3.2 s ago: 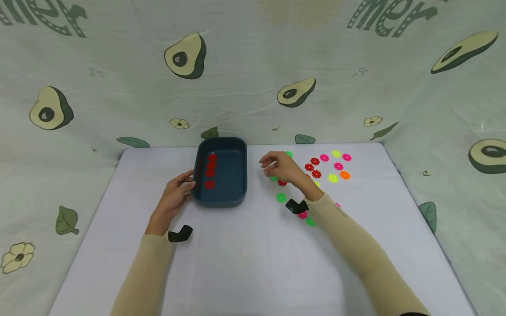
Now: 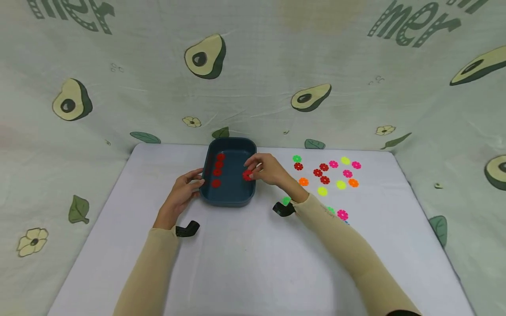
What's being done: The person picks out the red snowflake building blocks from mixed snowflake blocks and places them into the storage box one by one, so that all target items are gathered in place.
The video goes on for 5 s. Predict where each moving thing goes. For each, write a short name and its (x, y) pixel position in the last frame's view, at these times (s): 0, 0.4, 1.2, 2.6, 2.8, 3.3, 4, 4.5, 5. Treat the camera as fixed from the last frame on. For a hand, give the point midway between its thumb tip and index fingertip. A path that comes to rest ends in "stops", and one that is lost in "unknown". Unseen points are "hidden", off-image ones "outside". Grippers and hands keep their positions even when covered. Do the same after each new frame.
red snowflake block: (248, 176) (229, 178) (218, 188) (215, 194) stops
right hand: (249, 172) (229, 175) (218, 185) (227, 179) (244, 173) (283, 174) (293, 182) stops

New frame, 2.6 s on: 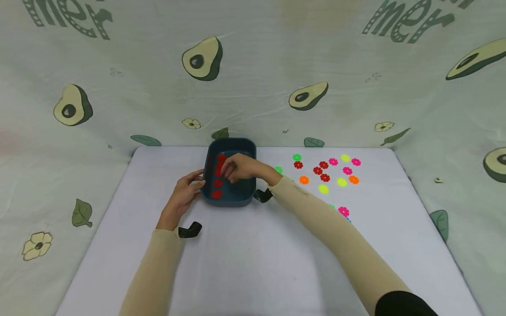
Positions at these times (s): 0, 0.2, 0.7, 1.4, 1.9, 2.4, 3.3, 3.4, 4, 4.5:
red snowflake block: (291, 183) (291, 183) (291, 183) (291, 183) (290, 183) (290, 183) (256, 166) (251, 164) (233, 161) (231, 159)
right hand: (227, 179) (244, 172) (283, 172) (293, 181) (290, 183) (291, 180) (256, 163) (250, 162) (233, 159) (231, 157)

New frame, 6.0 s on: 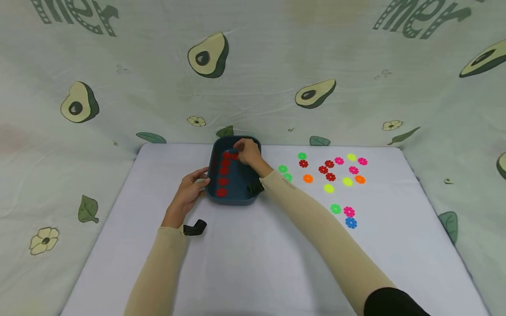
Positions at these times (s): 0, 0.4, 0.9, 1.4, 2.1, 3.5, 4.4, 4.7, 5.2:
red snowflake block: (304, 163) (304, 163) (304, 163) (304, 163) (304, 163) (271, 161) (236, 160) (235, 161) (233, 163)
right hand: (238, 151) (255, 153) (292, 160) (307, 161) (306, 161) (274, 158) (237, 158) (235, 159) (235, 162)

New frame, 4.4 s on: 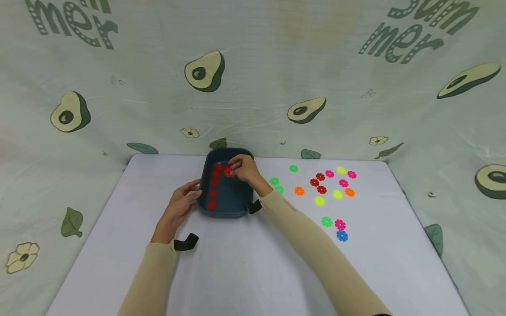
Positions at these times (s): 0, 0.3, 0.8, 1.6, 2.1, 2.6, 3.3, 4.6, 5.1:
right hand: (230, 169) (228, 170) (227, 173) (229, 168) (238, 164) (267, 167) (311, 177) (324, 189) (324, 188)

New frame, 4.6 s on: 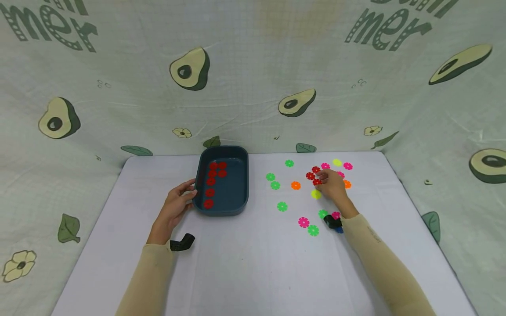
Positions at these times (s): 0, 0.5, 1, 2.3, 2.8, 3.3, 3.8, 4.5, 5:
red snowflake block: (317, 183) (317, 183) (310, 180) (260, 174) (240, 178) (228, 178) (223, 178) stops
right hand: (320, 182) (320, 181) (314, 177) (261, 171) (240, 176) (228, 175) (221, 175) stops

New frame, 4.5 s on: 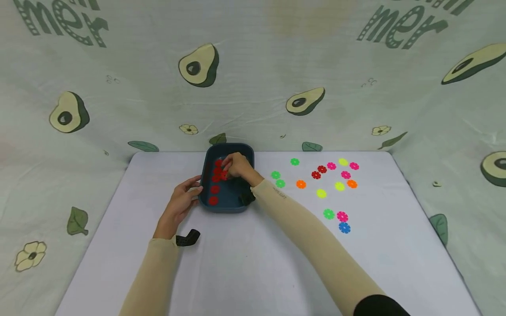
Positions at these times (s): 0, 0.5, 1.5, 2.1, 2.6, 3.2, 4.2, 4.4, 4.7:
right hand: (224, 173) (227, 173) (231, 170) (265, 164) (299, 166) (321, 170) (318, 174) (315, 175) (314, 175)

